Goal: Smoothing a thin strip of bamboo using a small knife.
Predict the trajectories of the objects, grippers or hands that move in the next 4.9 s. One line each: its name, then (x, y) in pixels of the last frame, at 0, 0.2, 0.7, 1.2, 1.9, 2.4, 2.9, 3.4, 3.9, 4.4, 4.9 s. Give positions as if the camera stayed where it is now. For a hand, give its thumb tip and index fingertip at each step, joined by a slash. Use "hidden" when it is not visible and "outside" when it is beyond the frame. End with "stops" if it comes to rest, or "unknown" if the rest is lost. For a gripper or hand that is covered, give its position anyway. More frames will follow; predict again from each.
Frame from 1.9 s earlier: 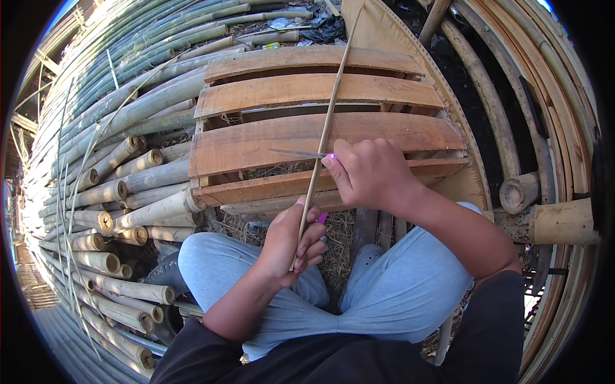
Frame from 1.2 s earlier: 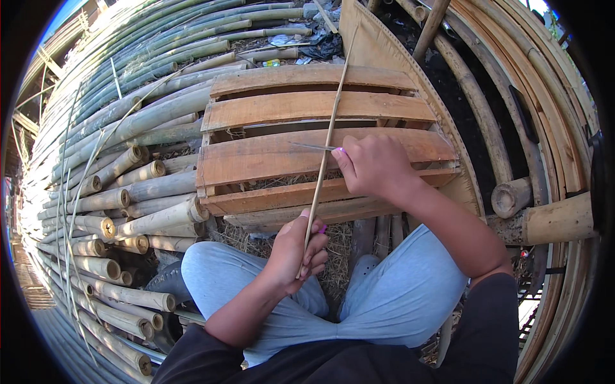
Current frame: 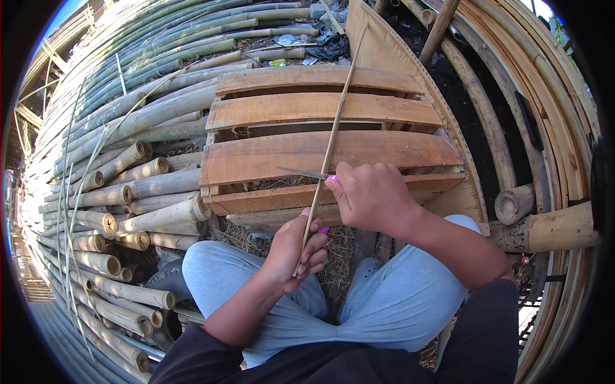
thin bamboo strip: (330, 151) (335, 144) (334, 144) (334, 147) (345, 151) (346, 154) (351, 150) (351, 148) (346, 145) stops
small knife with pink handle: (327, 178) (339, 155) (340, 154) (338, 151) (341, 159) (344, 161) (349, 152) (347, 153) (328, 208) (330, 216) (330, 215)
left hand: (307, 208)/(316, 229) (309, 207)/(317, 228) (307, 207)/(314, 227) (310, 209)/(319, 232) (320, 208)/(339, 234) (314, 205)/(326, 233) (324, 211)/(335, 238) (319, 212)/(332, 239) (314, 201)/(323, 234) stops
right hand: (336, 178)/(353, 183) (341, 165)/(358, 172) (341, 162)/(360, 169) (346, 154)/(362, 163) (340, 169)/(351, 180) (340, 170)/(351, 186) (345, 168)/(356, 181) (345, 160)/(358, 173) (339, 211)/(353, 217) (335, 219)/(356, 218) (332, 221)/(354, 221)

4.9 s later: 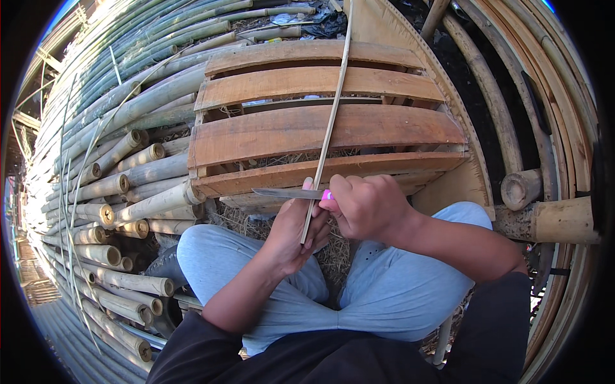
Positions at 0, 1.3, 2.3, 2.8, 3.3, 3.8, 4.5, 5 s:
small knife with pink handle: (319, 195) (313, 191) (319, 165) (325, 155) (318, 174) (315, 180) (328, 147) (323, 177)
right hand: (322, 201)/(345, 201) (323, 192)/(344, 191) (324, 185)/(344, 182) (328, 168)/(349, 169) (326, 174)/(347, 171) (326, 173)/(346, 169) (332, 159)/(352, 159) (334, 167)/(352, 165)

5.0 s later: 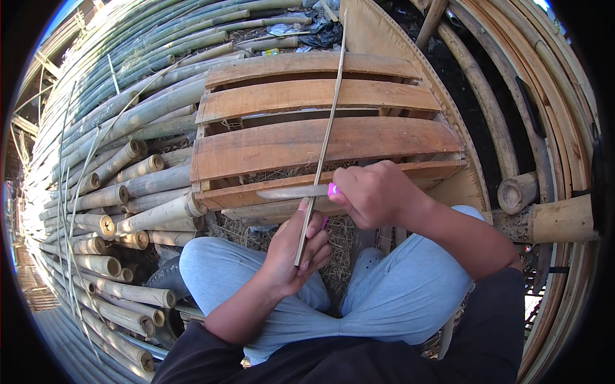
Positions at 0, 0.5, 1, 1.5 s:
small knife with pink handle: (325, 190) (320, 192) (326, 177) (350, 130)
right hand: (335, 180)/(353, 177) (332, 187)/(351, 184) (334, 180)/(353, 178) (351, 139)/(367, 146)

